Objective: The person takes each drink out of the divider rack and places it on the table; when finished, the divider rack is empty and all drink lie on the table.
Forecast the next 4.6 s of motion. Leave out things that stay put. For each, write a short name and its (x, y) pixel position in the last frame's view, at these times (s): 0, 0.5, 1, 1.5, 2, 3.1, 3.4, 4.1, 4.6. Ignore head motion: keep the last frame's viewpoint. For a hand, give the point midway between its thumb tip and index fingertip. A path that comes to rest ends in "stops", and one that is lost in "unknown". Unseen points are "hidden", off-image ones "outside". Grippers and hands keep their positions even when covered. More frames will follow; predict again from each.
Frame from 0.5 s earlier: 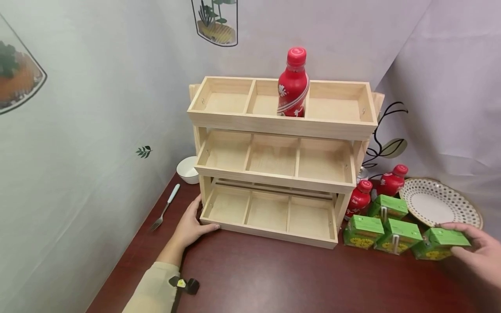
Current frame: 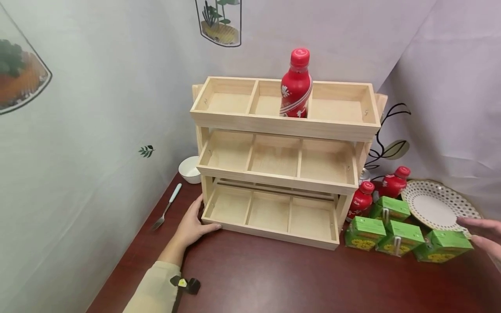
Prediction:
red drink bottle: (297, 88) (297, 88) (297, 88) (297, 88) (297, 88) (297, 87) (297, 87) (301, 86) (317, 77)
right hand: (469, 227) (468, 193) (442, 162) (411, 127) (361, 113) (292, 85) (289, 83) (290, 85) (304, 76)

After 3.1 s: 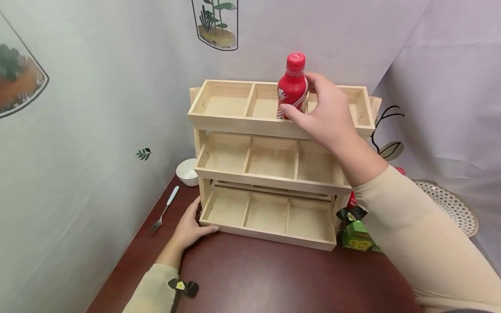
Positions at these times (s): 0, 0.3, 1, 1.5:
red drink bottle: (293, 90) (293, 89) (297, 89) (313, 80)
right hand: (289, 88) (285, 87) (287, 88) (300, 79)

